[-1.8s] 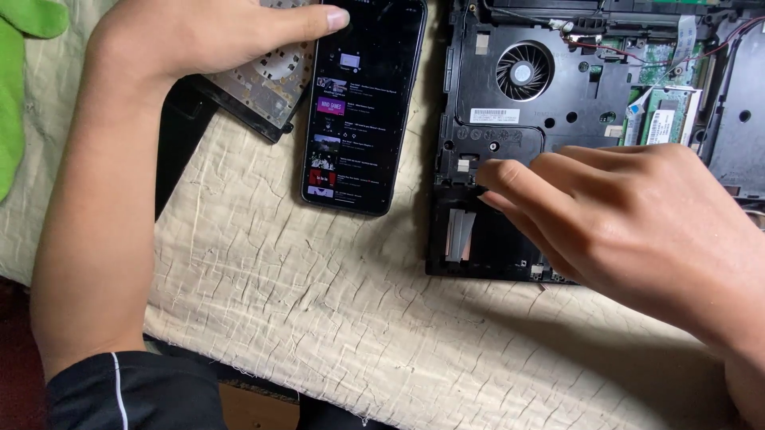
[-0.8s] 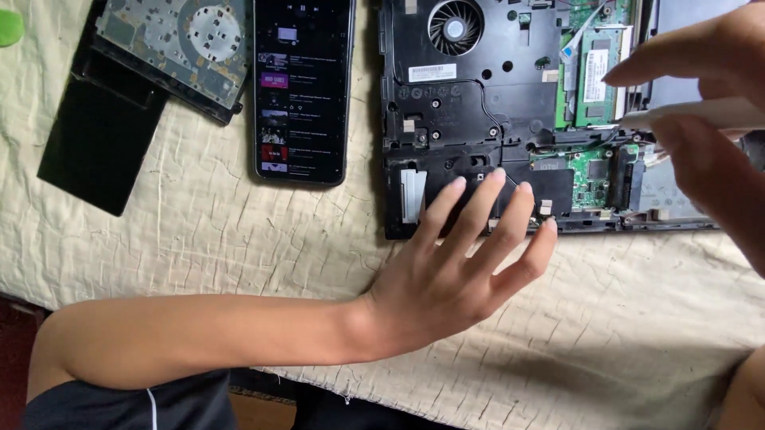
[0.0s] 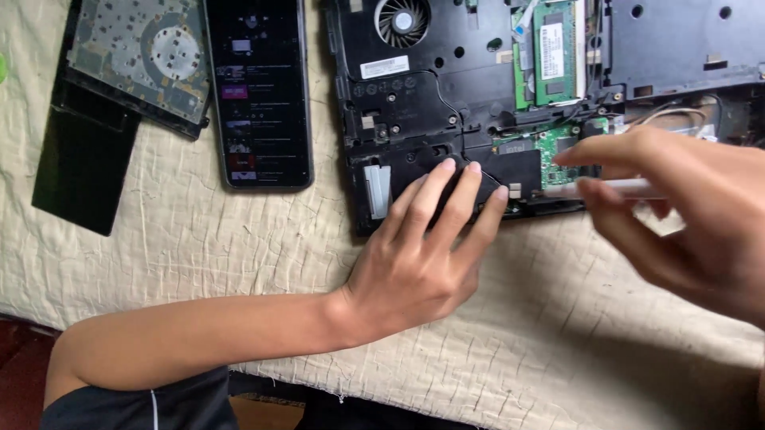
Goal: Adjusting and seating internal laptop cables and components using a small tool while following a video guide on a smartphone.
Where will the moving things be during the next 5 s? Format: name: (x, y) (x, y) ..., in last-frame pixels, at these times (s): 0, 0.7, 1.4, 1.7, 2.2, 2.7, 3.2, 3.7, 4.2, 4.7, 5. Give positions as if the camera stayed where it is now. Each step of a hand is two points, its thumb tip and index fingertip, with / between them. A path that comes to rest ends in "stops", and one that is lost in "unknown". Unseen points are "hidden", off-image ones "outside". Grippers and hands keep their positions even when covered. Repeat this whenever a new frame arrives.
small white screwdriver: (604, 189) (570, 192) (582, 181) (584, 179) (580, 181) (577, 184) (570, 184) (562, 190) (563, 192) (574, 195) (575, 193)
left hand: (478, 245)/(502, 191) (480, 239)/(502, 176) (482, 233)/(500, 170) (485, 231)/(489, 167) (483, 230)/(489, 167) (482, 228)/(489, 164) (483, 226)/(489, 164) (482, 228)/(491, 164) (486, 228)/(502, 169) (482, 233)/(500, 170) (480, 231)/(492, 163)
right hand: (586, 192)/(563, 158) (562, 189)/(545, 183) (575, 170)/(555, 175) (575, 167)/(556, 175) (569, 173)/(552, 178) (566, 171)/(546, 179) (564, 172)/(547, 177) (567, 181)/(547, 189) (567, 194)/(541, 183) (554, 187)/(546, 177) (551, 190)/(543, 173)

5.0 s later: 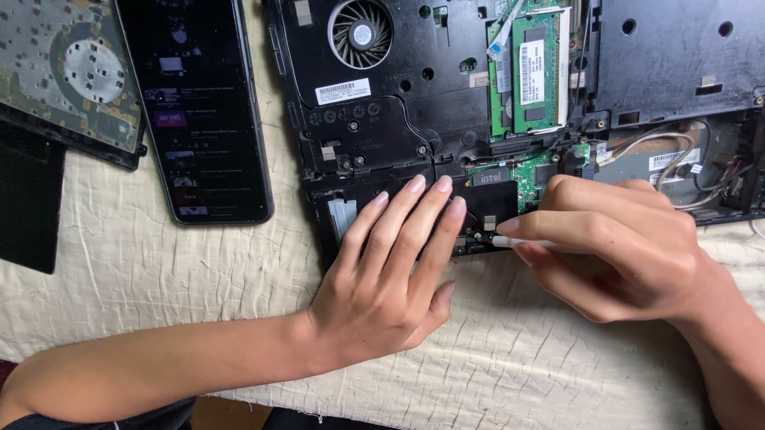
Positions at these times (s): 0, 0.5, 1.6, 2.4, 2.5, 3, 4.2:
small white screwdriver: (545, 245) (545, 244) (543, 227) (507, 252) (494, 258) (523, 243) (533, 232)
left hand: (448, 269)/(459, 203) (446, 266)/(459, 205) (424, 271)/(465, 228) (443, 274)/(457, 213) (444, 276)/(455, 213) (431, 270)/(453, 212) (432, 270)/(453, 213)
right hand: (521, 237)/(512, 221) (518, 234)/(512, 224) (511, 229)/(522, 210) (497, 272)/(511, 255) (483, 285)/(500, 269) (519, 250)/(532, 247) (528, 232)/(540, 224)

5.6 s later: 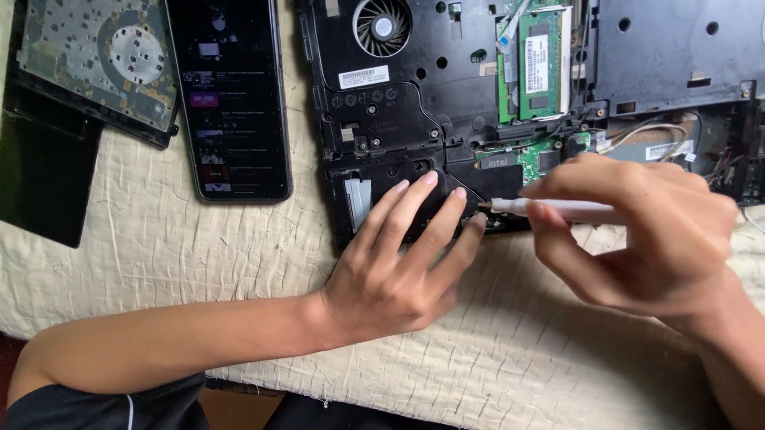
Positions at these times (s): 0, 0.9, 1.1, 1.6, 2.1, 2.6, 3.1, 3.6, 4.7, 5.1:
small white screwdriver: (556, 209) (486, 180) (478, 173) (513, 135) (513, 133) (513, 137) (504, 123) (492, 136) stops
left hand: (457, 261)/(477, 221) (458, 256)/(475, 217) (457, 260)/(477, 214) (443, 250)/(476, 209) (449, 254)/(491, 206) (454, 251)/(490, 203) (457, 252)/(487, 202) (462, 251)/(488, 204) (459, 252)/(493, 205) (458, 251)/(498, 205)
right hand: (537, 196)/(540, 188) (460, 164)/(452, 152) (460, 159)/(456, 148) (503, 111)/(488, 117) (501, 110)/(490, 114) (501, 116)/(492, 117) (506, 102)/(493, 99) (503, 110)/(476, 113) stops

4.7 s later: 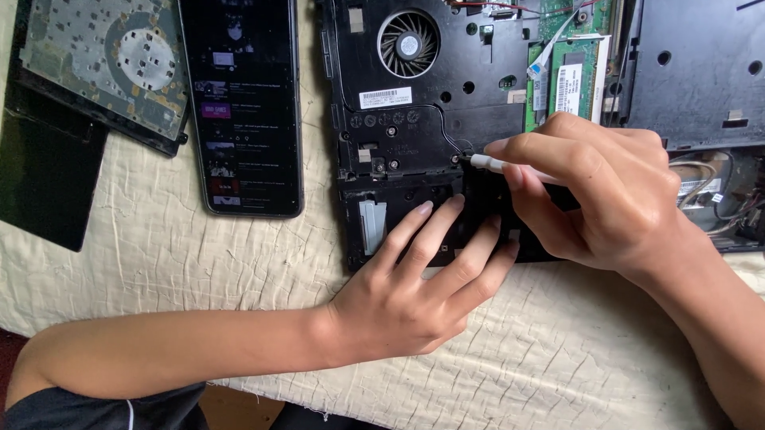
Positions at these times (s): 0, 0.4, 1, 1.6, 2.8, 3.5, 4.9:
left hand: (475, 287)/(514, 243) (475, 288)/(520, 244) (472, 291)/(521, 246) (469, 286)/(520, 246) (465, 290)/(518, 248) (468, 299)/(518, 248) (459, 299)/(517, 254)

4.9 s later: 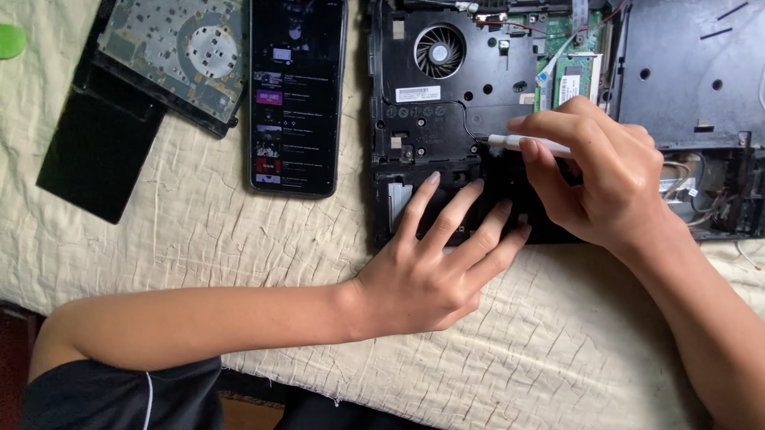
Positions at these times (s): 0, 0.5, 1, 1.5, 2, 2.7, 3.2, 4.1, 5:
small white screwdriver: (528, 145) (522, 121) (496, 74) (483, 98) hidden hidden (458, 87) hidden hidden
left hand: (471, 277)/(526, 226) (476, 289)/(520, 234) (499, 263)/(534, 246) (479, 245)/(484, 176) stops
right hand: (532, 130)/(522, 126) (520, 125)/(506, 95) (476, 73)/(460, 59) (481, 119)/(458, 84) (478, 100)/(465, 81) (481, 92)/(466, 77) (466, 94)/(481, 90) (478, 97)/(462, 81) (466, 100)/(488, 96)

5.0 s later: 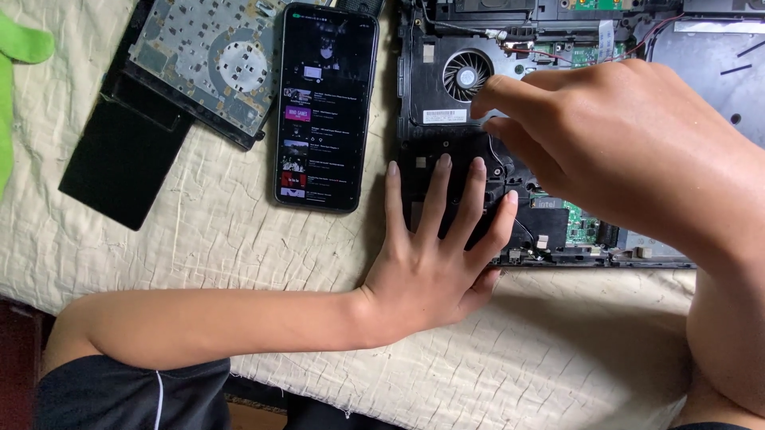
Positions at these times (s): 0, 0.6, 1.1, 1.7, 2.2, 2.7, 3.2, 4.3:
right hand: (498, 126)/(520, 124) (516, 124)/(491, 110) (519, 129)/(491, 106) (505, 134)/(516, 107) (515, 128)/(489, 104) (505, 126)/(522, 114) (505, 125)/(524, 114) (499, 123)/(490, 110)

